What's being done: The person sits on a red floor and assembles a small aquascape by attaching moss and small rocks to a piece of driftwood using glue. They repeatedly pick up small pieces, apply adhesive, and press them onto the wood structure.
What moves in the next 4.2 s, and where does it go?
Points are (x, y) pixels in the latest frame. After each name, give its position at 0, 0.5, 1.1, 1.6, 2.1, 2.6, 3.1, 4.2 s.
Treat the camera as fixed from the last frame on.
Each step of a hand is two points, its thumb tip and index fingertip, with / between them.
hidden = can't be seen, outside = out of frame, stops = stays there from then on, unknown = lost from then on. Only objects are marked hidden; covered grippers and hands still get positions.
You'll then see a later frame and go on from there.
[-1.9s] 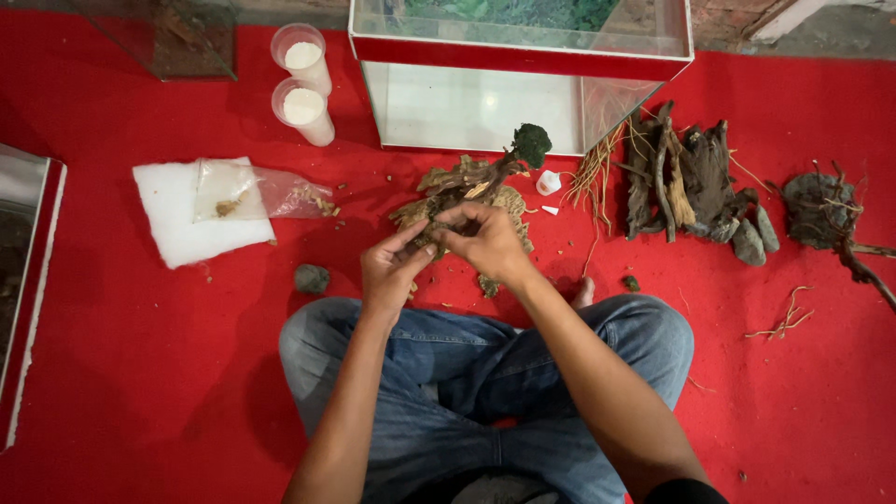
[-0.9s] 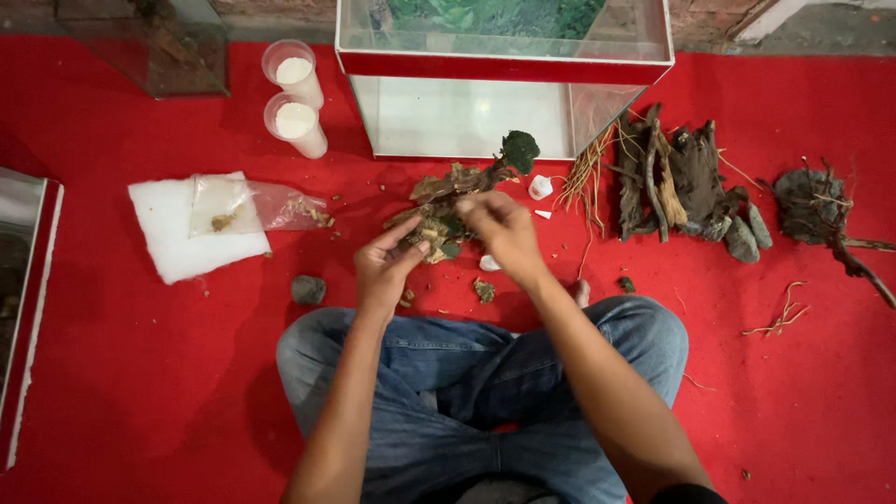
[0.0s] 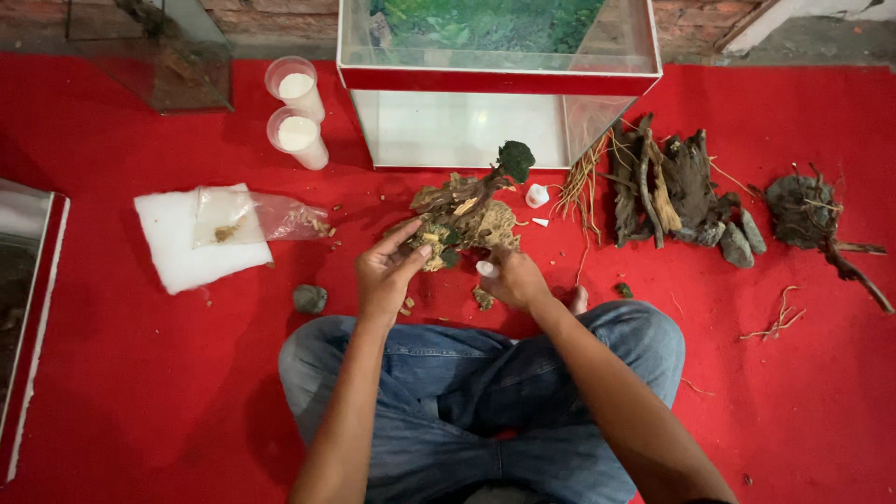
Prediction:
small white glue bottle: (486, 269) (476, 226) (463, 231) (462, 230) (464, 231) (465, 231) (466, 230) (473, 230)
right hand: (480, 280)/(489, 267) (477, 240)/(473, 213) (465, 242)/(467, 220) (463, 243)/(470, 223) (464, 244)/(469, 223) (464, 245)/(475, 228) (467, 244)/(474, 224) (471, 244)/(471, 221)

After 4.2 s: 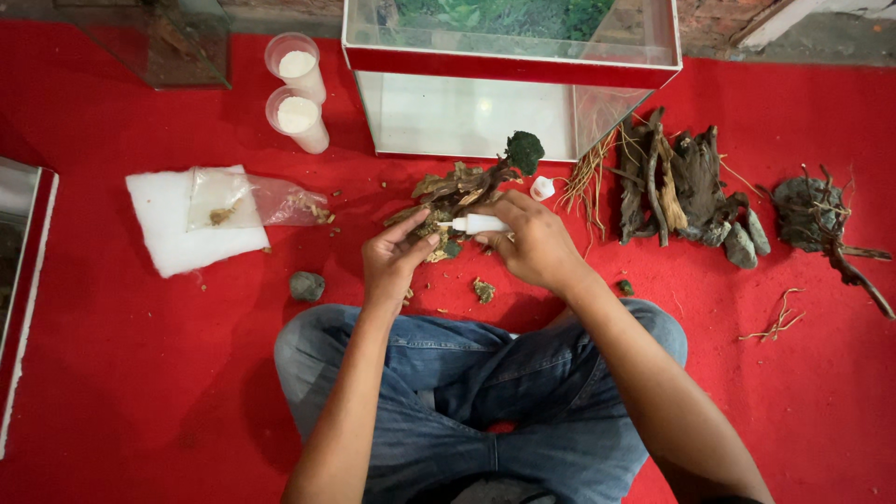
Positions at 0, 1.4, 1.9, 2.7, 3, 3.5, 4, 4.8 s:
right hand: (477, 237)/(478, 214) (476, 249)/(478, 228) (473, 246)/(476, 220) (478, 245)/(479, 221) (481, 245)/(486, 228) (483, 244)/(479, 224) (483, 244)/(487, 229) (490, 242)/(491, 224)

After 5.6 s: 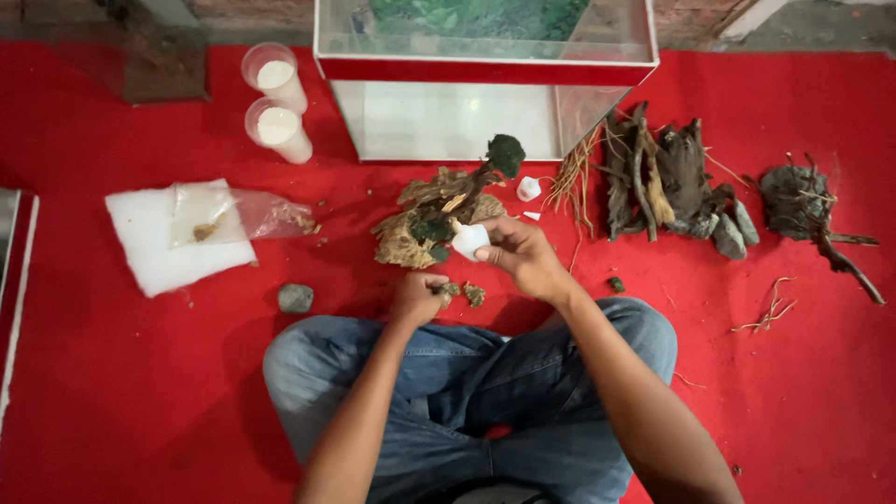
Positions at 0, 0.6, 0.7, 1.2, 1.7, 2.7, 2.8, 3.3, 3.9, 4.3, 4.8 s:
small white glue bottle: (469, 241) (469, 252) (467, 253) (471, 251) (472, 250) (459, 262) stops
tiny tan fibre wad: (455, 224) (455, 241) (453, 242) (458, 241) (455, 249) (441, 272) (443, 274) (440, 274) (446, 249) (442, 247) (436, 244)
left hand: (448, 297)/(449, 278) (442, 256)/(442, 245) (452, 250)/(452, 236) (469, 251)/(462, 243) (456, 255)/(453, 255) (440, 274)/(439, 267) (436, 277)/(438, 269) (430, 277)/(435, 266) (449, 258)/(443, 250) (441, 255)/(441, 250) (432, 249)/(429, 241)
right hand: (474, 255)/(469, 235) (475, 268)/(465, 241) (473, 268)/(463, 241) (460, 273)/(456, 243) (463, 268)/(461, 242) (456, 275)/(461, 255) (456, 274)/(461, 256) (458, 273)/(473, 248) (449, 250)/(447, 240) (448, 243)/(445, 239) (439, 243)/(437, 240)

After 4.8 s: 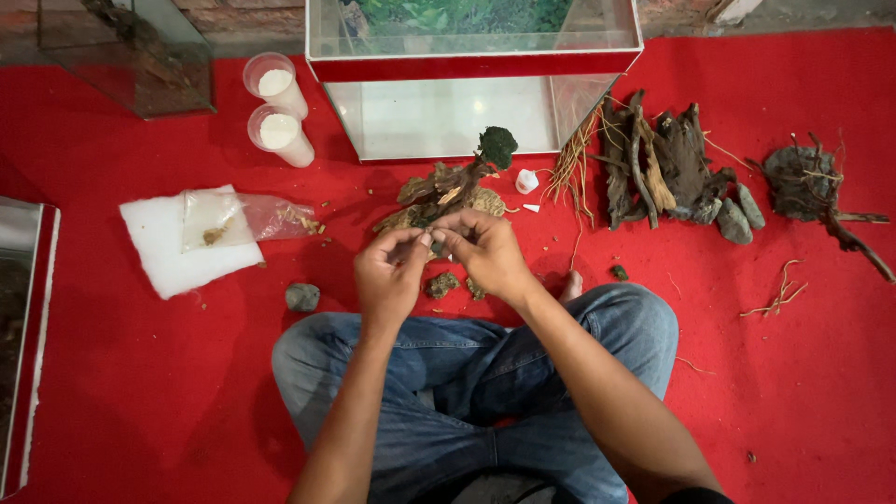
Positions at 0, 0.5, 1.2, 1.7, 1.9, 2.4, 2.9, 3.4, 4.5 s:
tiny tan fibre wad: (430, 234) (424, 232) (371, 253) (373, 271) (373, 278) hidden hidden hidden hidden
left hand: (427, 239)/(423, 231) (424, 235)/(424, 231) (372, 254)/(370, 254) (378, 279)/(376, 276) (377, 274)/(372, 273) (411, 286)/(408, 283) (435, 292)/(431, 283) (434, 288)/(427, 273) (431, 283)/(429, 257)
right hand: (433, 233)/(431, 230) (432, 229)/(430, 235) (410, 284)/(408, 287) (398, 296)/(404, 292) (405, 299)/(414, 297) (469, 282)/(462, 282) (453, 285)/(455, 282) (454, 280)/(452, 274) (458, 262)/(454, 254)

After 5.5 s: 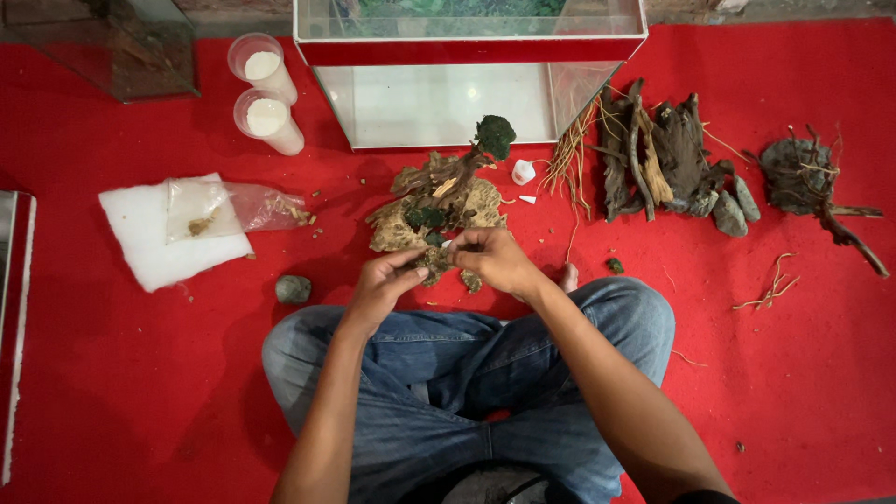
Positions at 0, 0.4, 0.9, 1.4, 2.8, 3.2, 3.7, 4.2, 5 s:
right hand: (452, 260)/(447, 253) (455, 257)/(448, 253) (453, 255)/(447, 251) (449, 252)/(444, 250) (434, 256)/(431, 250) (438, 247)/(440, 237) (440, 246)/(440, 238) (435, 255)/(433, 247) (444, 238)/(441, 229)

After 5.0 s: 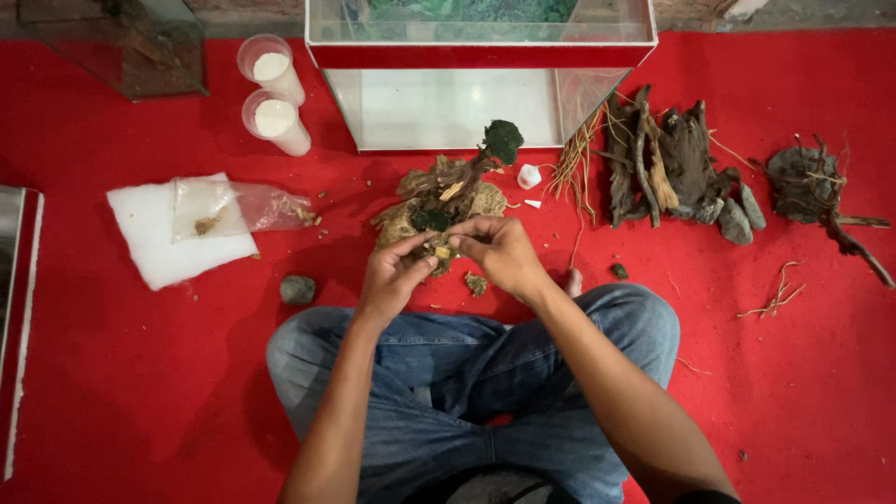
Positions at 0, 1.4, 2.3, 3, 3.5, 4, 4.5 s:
right hand: (451, 242)/(447, 232) (458, 242)/(456, 237) (441, 256)/(443, 242) (446, 254)/(456, 254) (458, 231)/(453, 220) (442, 243)/(448, 225) (442, 241)/(447, 227)

